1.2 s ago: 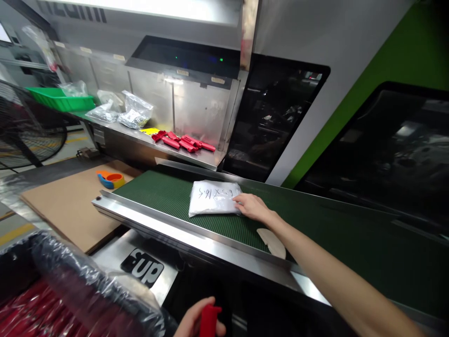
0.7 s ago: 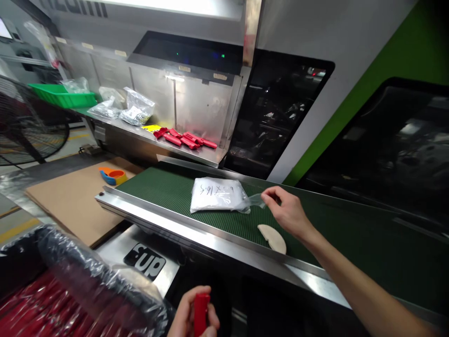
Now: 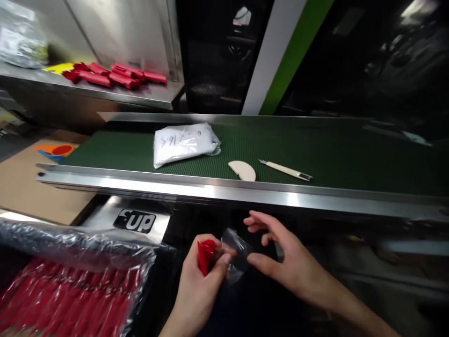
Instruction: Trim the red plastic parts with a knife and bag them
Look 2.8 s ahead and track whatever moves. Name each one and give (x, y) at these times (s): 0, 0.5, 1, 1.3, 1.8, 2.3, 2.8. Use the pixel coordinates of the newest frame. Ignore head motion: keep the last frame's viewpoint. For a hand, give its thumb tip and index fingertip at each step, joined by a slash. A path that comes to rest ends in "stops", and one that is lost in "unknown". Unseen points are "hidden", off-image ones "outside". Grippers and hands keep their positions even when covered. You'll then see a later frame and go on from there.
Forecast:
red plastic part: (206, 255) (215, 257) (230, 259) (232, 260) (250, 250) (258, 267) (242, 261)
small clear plastic bag: (235, 253) (247, 263) (269, 247) (264, 242) (256, 246) (248, 250) (232, 243)
left hand: (230, 249)/(218, 247) (231, 256)/(224, 249) (254, 261)/(241, 258) (239, 264)/(235, 254) (232, 264)/(232, 248) (231, 250)/(232, 251) (224, 255)/(228, 255)
right hand: (251, 258)/(249, 220) (261, 250)/(256, 258) (250, 271)/(250, 272) (261, 258)/(259, 258) (278, 253)/(277, 246) (298, 314)/(284, 299) (266, 284)/(259, 283)

